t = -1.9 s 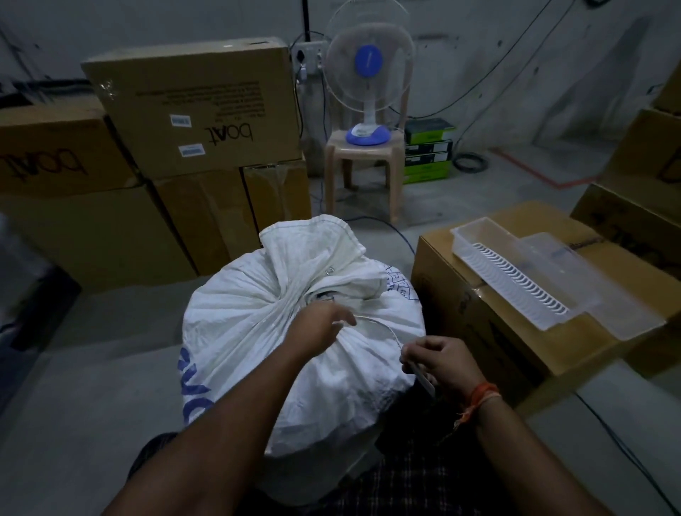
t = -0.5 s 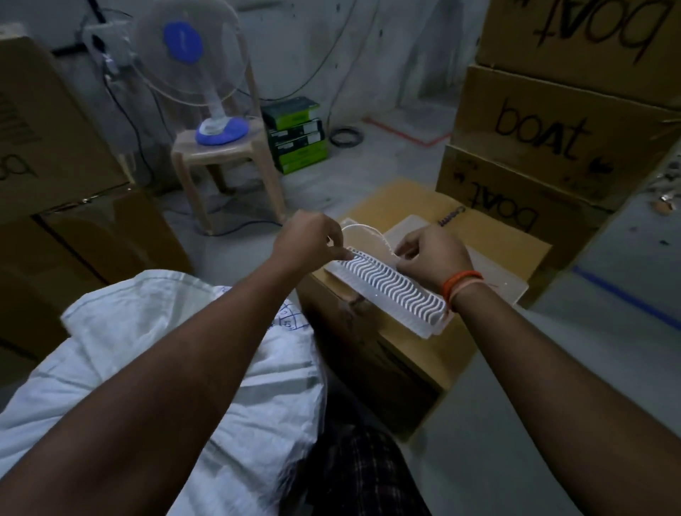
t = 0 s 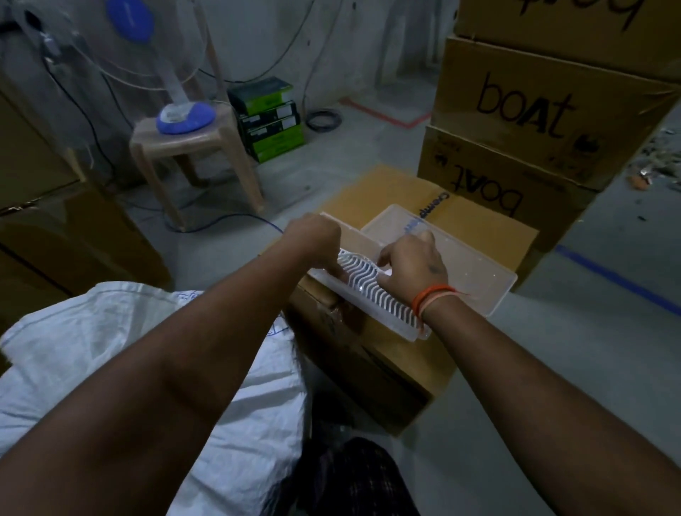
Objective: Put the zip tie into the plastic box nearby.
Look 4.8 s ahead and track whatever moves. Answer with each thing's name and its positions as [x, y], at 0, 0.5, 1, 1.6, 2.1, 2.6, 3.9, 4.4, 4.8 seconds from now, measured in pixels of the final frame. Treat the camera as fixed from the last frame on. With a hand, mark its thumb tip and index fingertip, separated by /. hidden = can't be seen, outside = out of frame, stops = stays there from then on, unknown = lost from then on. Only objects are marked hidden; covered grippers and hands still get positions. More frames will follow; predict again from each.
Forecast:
white zip tie: [362, 261] [386, 277] [386, 277] [386, 277] [386, 277] [386, 277] hidden hidden hidden
clear plastic box lid: [452, 261] [435, 254] [436, 264] [433, 255] [411, 255] [400, 233] [378, 269] stops
left hand: [352, 277]/[325, 259] [395, 224]/[393, 214] [391, 224]/[399, 213] [399, 213]/[391, 198] [358, 197]/[354, 201] [323, 210]/[322, 202] [304, 236]/[304, 231] [322, 218]/[325, 212] [312, 226]/[314, 218]
right hand: [378, 265]/[380, 260] [480, 267]/[480, 266] [490, 281]/[492, 274] [510, 265]/[515, 260] [509, 266]/[511, 267] [462, 289]/[463, 277] [428, 316]/[430, 306] [449, 287]/[449, 280] [438, 295]/[442, 286]

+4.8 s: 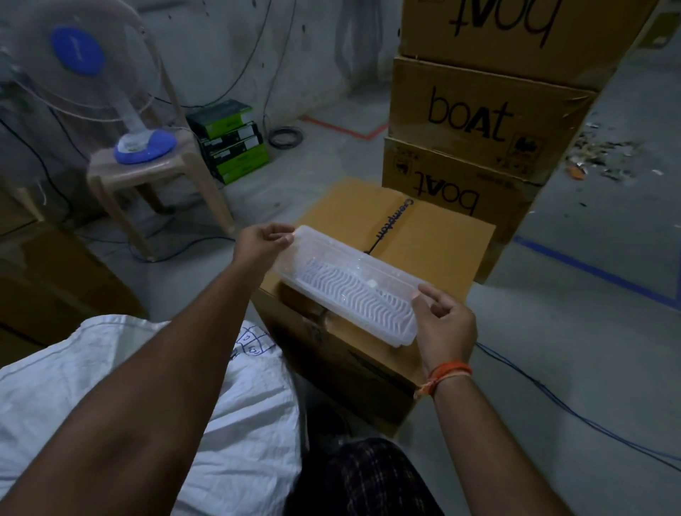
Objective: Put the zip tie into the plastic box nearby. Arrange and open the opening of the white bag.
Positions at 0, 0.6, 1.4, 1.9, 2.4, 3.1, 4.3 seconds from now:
clear plastic box lid: [353, 279] [355, 276] [347, 256] stops
white woven bag: [170, 420] [170, 420] [170, 420] [188, 462] [196, 462] [184, 460] [187, 468]
left hand: [290, 242]/[291, 235] [279, 260]/[282, 252] [4, 488]/[15, 465] [62, 457]/[53, 442] [70, 455]/[57, 436] [100, 440]/[93, 412] outside
right hand: [415, 294]/[418, 286] [404, 314]/[409, 305] [132, 455]/[125, 443] [112, 415]/[129, 394] [125, 427]/[109, 408] [133, 423]/[137, 415] outside

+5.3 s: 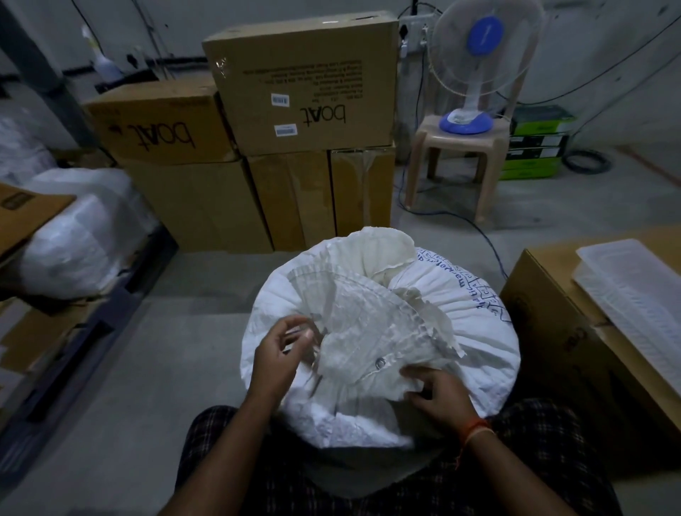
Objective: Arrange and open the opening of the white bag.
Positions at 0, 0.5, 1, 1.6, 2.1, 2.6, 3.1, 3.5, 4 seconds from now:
white woven bag: [380, 343] [380, 340] [387, 339] [379, 329] [372, 327] [373, 309] [374, 320] [373, 317] [379, 329]
left hand: [309, 335]/[309, 321] [329, 228]/[334, 224] [355, 247]/[367, 245] [355, 235]/[366, 224] [335, 230]/[343, 213] [314, 240]/[324, 211] [307, 266]/[307, 239] [304, 245]/[301, 240] [310, 301]/[305, 282]
right hand: [405, 399]/[399, 374] [408, 397]/[399, 376] [415, 396]/[402, 374] [400, 205]/[407, 212] [417, 253]/[407, 234] [431, 220]/[415, 201] [403, 236]/[397, 218] [403, 247]/[404, 236] [422, 279]/[415, 258]

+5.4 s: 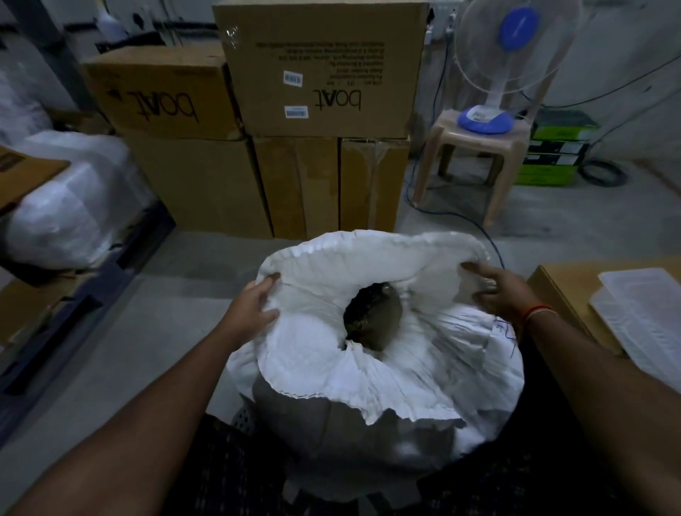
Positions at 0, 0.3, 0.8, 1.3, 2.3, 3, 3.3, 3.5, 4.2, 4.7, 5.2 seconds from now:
white woven bag: [376, 356] [376, 341] [376, 348] [372, 349] [372, 345] [372, 349] [371, 351] [372, 347] [373, 352] [374, 351] [373, 358]
left hand: [277, 314]/[277, 275] [281, 300]/[278, 263] [272, 301]/[270, 268] [294, 370]/[310, 343] [298, 314]/[300, 299] [279, 341]/[281, 325] [280, 349]/[284, 332] [265, 356]/[268, 333] [328, 386]/[325, 339] [339, 454]/[350, 375] [330, 428]/[347, 404]
right hand: [479, 295]/[463, 266] [481, 286]/[457, 256] [459, 286]/[458, 268] [468, 380]/[437, 346] [446, 327]/[437, 319] [453, 339]/[451, 321] [449, 348]/[447, 328] [462, 358]/[462, 334] [441, 383]/[433, 340] [398, 420]/[379, 393] [402, 415]/[391, 397]

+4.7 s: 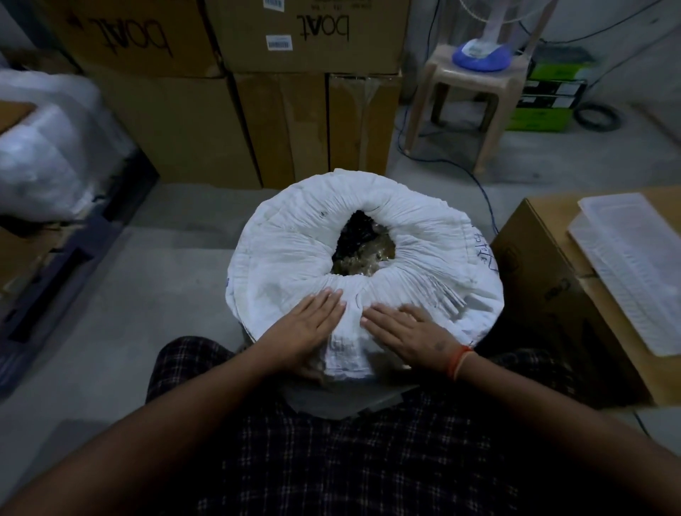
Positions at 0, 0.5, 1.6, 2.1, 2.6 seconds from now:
white woven bag: [364, 279] [363, 283] [369, 277] [367, 264] [364, 263]
left hand: [333, 368]/[341, 300] [323, 344]/[339, 325] [309, 191]/[313, 185] [313, 202]/[318, 196] [305, 188]/[317, 182]
right hand: [386, 337]/[368, 315] [390, 332]/[379, 318] [408, 187]/[401, 187] [395, 201]/[391, 197] [412, 195]/[408, 195]

